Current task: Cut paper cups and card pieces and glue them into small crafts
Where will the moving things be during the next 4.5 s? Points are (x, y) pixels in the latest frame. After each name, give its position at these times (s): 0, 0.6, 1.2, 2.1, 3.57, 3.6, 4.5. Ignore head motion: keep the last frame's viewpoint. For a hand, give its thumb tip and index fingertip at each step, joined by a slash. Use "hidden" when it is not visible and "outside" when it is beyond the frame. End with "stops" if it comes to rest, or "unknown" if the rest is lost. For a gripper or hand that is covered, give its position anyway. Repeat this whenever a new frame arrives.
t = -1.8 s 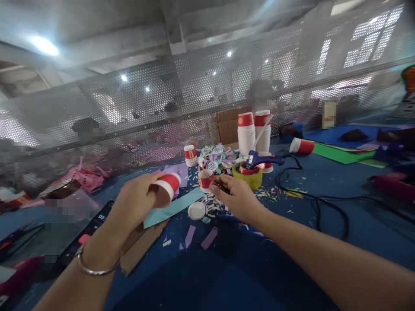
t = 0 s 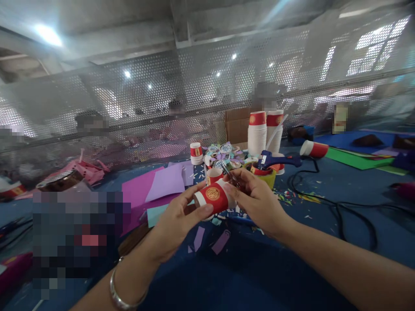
red and white paper cup: (214, 197) (201, 179) (205, 180) (202, 180) (209, 182) stops
small metal snips: (228, 175) (218, 188) (210, 200) (207, 203) hidden hidden hidden
left hand: (212, 202)/(211, 186) (204, 194)/(191, 171) (207, 201)/(192, 174) (199, 200)/(188, 174) (211, 199)/(200, 184) (211, 199)/(199, 185) (211, 201)/(203, 192)
right hand: (224, 184)/(224, 182) (222, 187)/(221, 191) (212, 204)/(207, 214) (212, 204)/(218, 222) (214, 195)/(213, 213) (214, 195)/(213, 213) (211, 195)/(217, 217)

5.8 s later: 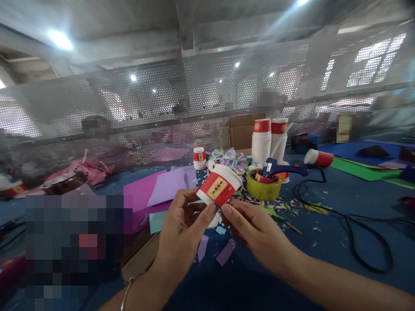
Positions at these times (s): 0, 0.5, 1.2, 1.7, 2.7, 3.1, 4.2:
left hand: (215, 204)/(209, 193) (219, 208)/(210, 196) (219, 212)/(210, 196) (219, 218)/(210, 196) (209, 198)/(206, 191) (218, 208)/(211, 198) (220, 214)/(212, 203)

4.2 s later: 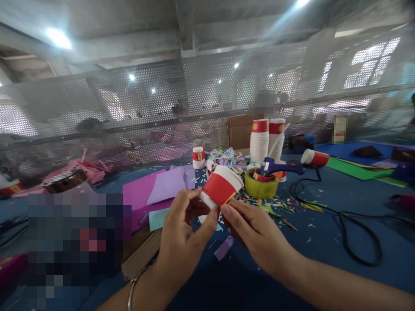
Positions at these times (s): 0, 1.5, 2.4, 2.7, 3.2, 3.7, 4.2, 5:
left hand: (219, 210)/(211, 199) (217, 204)/(206, 188) (218, 213)/(211, 198) (217, 214)/(212, 200) (214, 203)/(208, 193) (216, 207)/(209, 198) (216, 208)/(206, 196) (214, 204)/(204, 192)

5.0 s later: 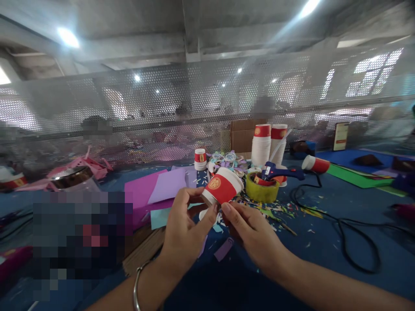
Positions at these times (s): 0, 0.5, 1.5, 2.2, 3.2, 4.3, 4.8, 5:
left hand: (217, 204)/(207, 193) (219, 204)/(211, 198) (219, 208)/(209, 198) (217, 208)/(208, 201) (219, 207)/(210, 202) (213, 204)/(203, 194) stops

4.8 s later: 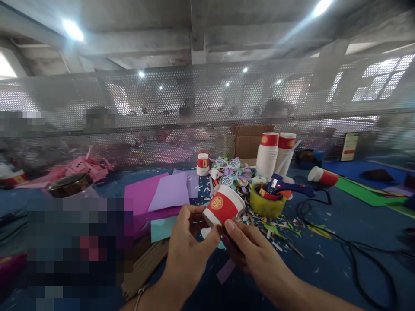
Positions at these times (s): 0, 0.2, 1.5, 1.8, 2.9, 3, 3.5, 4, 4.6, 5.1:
red and white paper cup: (224, 206) (224, 205) (226, 206) (224, 205) (220, 201) (221, 201) (221, 203) (227, 226) (220, 246) (230, 227)
small metal snips: hidden hidden hidden hidden hidden hidden hidden hidden (236, 239) (218, 243)
white paper cup bottom: hidden hidden hidden hidden hidden hidden hidden (195, 204) (190, 206) (184, 202)
left hand: (220, 223)/(207, 213) (220, 223)/(208, 213) (220, 226)/(208, 208) (219, 222)/(212, 214) (221, 231)/(214, 218) (221, 232)/(213, 218) (218, 232)/(212, 217) (202, 209)/(195, 200) (190, 200)/(191, 202) (182, 198)/(184, 199)
right hand: (227, 219)/(224, 243) (226, 218)/(225, 244) (225, 220)/(228, 245) (225, 221)/(230, 246) (226, 222)/(234, 250) (226, 221)/(234, 249) (226, 221)/(234, 248) (239, 210)/(244, 229) (230, 243)/(221, 228) (227, 253)/(222, 236)

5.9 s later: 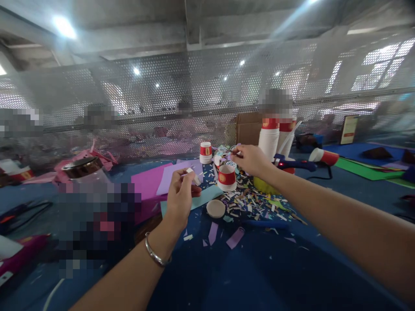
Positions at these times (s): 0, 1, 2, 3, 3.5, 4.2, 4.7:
red and white paper cup: (226, 175) (249, 120) hidden (277, 120) stops
red and white paper cup: (226, 187) (247, 129) hidden hidden hidden hidden hidden
small metal snips: (235, 153) hidden hidden (246, 196) (246, 195) (246, 196) (245, 198)
white paper cup bottom: (193, 177) (191, 176) (207, 184) (228, 192) (229, 197) (230, 198) (230, 202)
left hand: (193, 172)/(192, 173) (191, 170)/(190, 170) (205, 178)/(206, 172) (233, 205)/(232, 181) (230, 209)/(239, 186) (232, 211)/(240, 185) (233, 217)/(238, 191)
right hand: (232, 156)/(232, 157) (254, 117)/(255, 115) (250, 125)/(252, 125) (247, 195)/(256, 211) (245, 199)/(258, 216) (245, 199)/(263, 214) (245, 201)/(263, 218)

